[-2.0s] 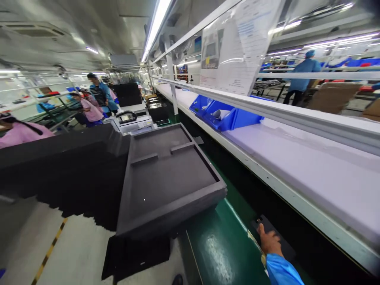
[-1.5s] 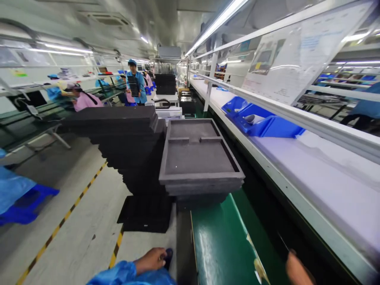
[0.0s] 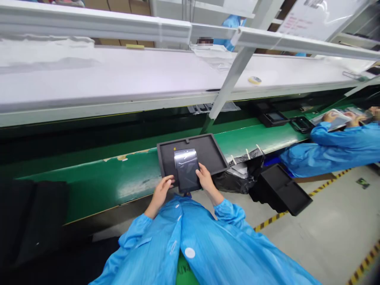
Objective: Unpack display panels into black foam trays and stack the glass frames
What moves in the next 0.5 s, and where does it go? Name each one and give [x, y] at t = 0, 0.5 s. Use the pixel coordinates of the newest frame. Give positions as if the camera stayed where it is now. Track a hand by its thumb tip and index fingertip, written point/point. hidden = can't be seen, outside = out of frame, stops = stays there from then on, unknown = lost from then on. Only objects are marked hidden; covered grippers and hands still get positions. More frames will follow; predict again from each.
dark display panel with glossy film: [187, 169] [203, 155]
left hand: [169, 180]/[171, 177] [163, 172]/[159, 171]
right hand: [195, 169]/[195, 163] [210, 154]/[209, 150]

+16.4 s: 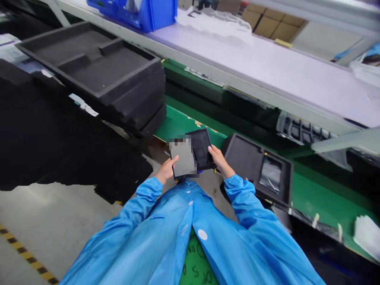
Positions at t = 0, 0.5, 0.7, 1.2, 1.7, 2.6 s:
silver-backed display panel: [183, 157] [202, 178] [221, 192] [242, 181] [246, 175] [243, 162]
dark display panel: [202, 148] [226, 191] [248, 194] [255, 164] hidden hidden
left hand: [179, 157]/[180, 156] [198, 178]/[200, 169] [217, 189]/[219, 183] [245, 178]/[237, 172] [244, 171]/[240, 165] [234, 160]/[235, 155]
right hand: [207, 147]/[204, 148] [219, 179]/[213, 174] [227, 187]/[219, 182] [260, 178]/[254, 169] [254, 174]/[256, 167] [255, 167]/[258, 161]

